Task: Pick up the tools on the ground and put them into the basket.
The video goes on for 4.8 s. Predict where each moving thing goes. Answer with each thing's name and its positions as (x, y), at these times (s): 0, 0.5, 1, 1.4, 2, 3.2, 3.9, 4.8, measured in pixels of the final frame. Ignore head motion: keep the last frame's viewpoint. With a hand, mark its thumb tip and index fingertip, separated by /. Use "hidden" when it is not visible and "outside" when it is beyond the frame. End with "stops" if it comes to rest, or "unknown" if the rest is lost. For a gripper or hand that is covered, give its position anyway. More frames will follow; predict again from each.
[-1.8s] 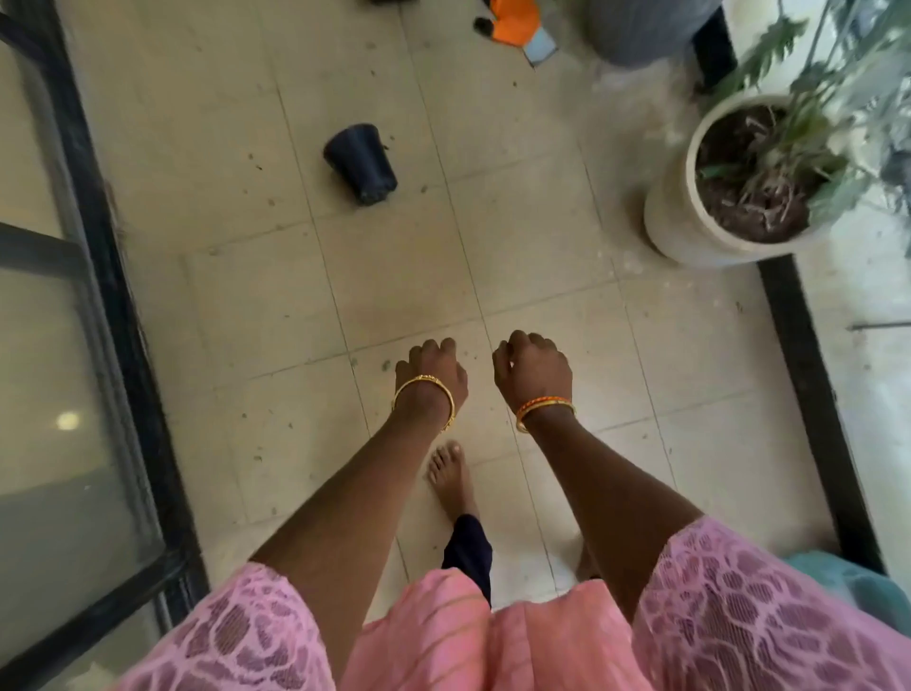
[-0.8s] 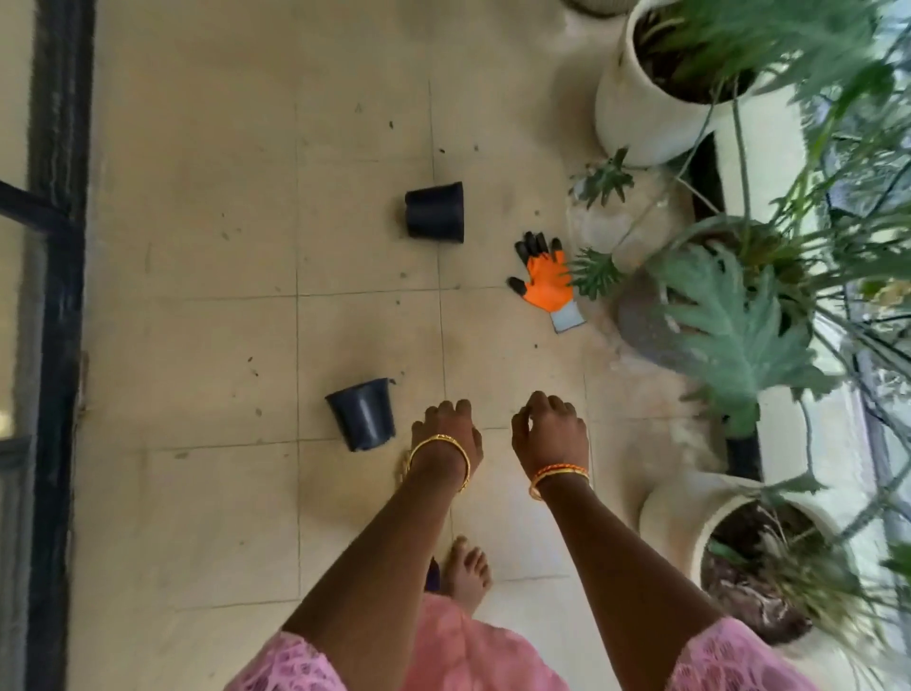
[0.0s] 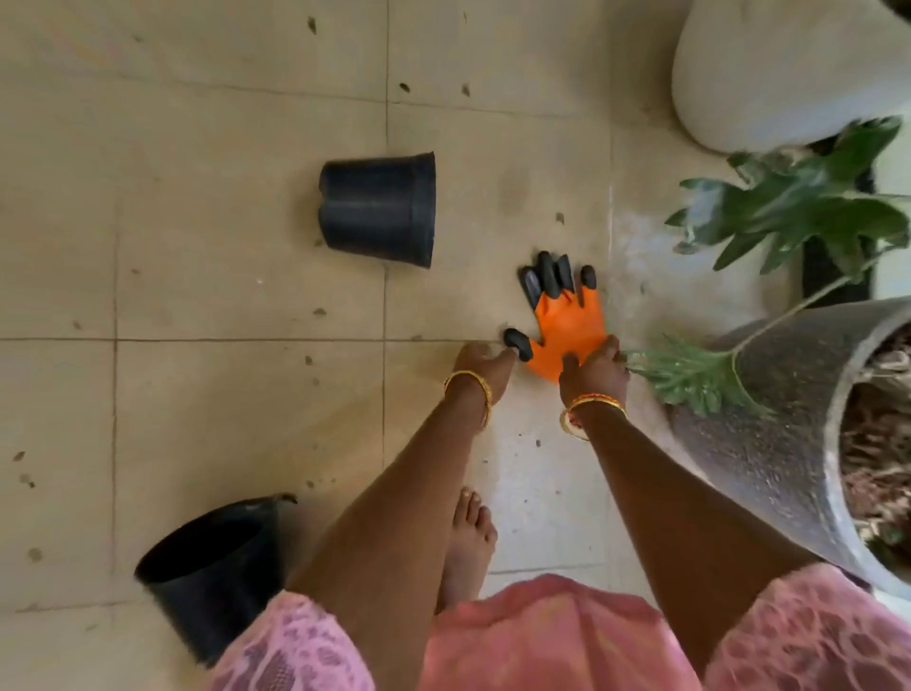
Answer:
orange gardening glove: (565, 322) (528, 394) (507, 683) outside outside outside outside outside
left hand: (513, 355)/(508, 359) (504, 397)/(491, 394) outside outside outside outside outside outside
right hand: (533, 313)/(562, 273) (534, 410)/(544, 413) outside outside outside outside outside outside

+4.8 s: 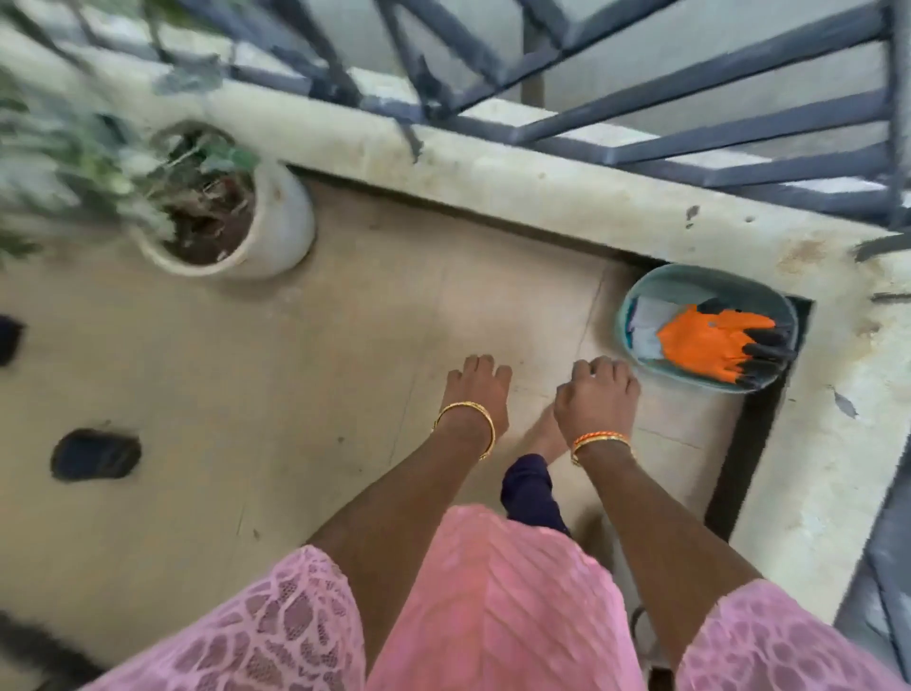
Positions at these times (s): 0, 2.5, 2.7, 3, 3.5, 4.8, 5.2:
small black plastic pot: (95, 454) (85, 472) (65, 473) (44, 466) (67, 473) (335, 277) (342, 241)
right hand: (572, 408)/(582, 400) (45, 460)/(70, 449) (60, 460)/(71, 457) (54, 474)/(64, 468) (79, 475)/(79, 467) (359, 309)/(364, 299) (361, 268)/(369, 260)

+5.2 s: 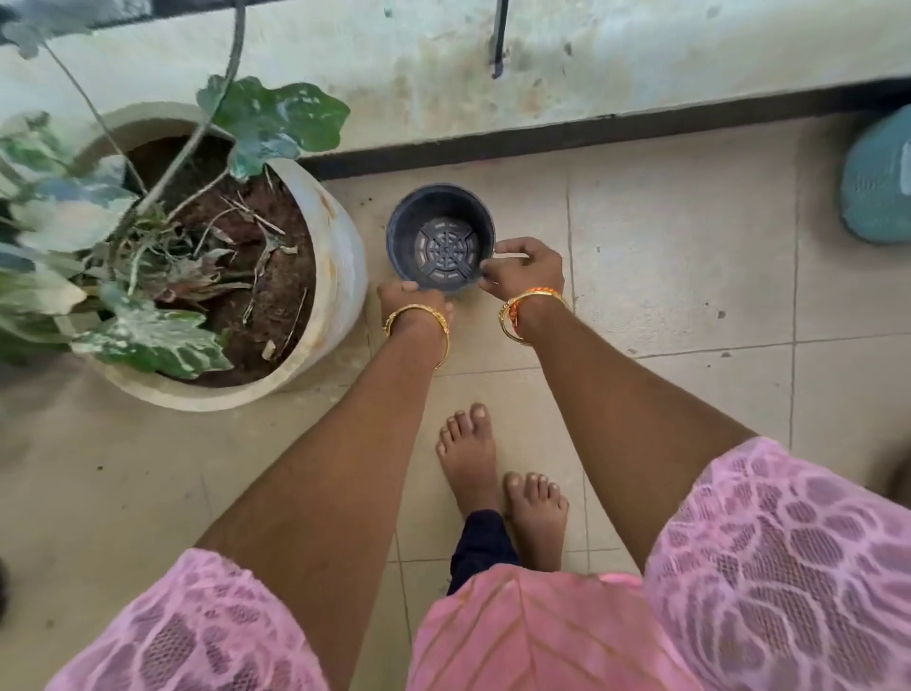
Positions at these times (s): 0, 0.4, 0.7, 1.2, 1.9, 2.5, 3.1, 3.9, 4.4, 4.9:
left hand: (428, 298)/(418, 287) (422, 348)/(422, 331) (387, 498)/(397, 496) unknown
right hand: (483, 271)/(494, 253) (510, 313)/(510, 309) (516, 436)/(521, 445) unknown

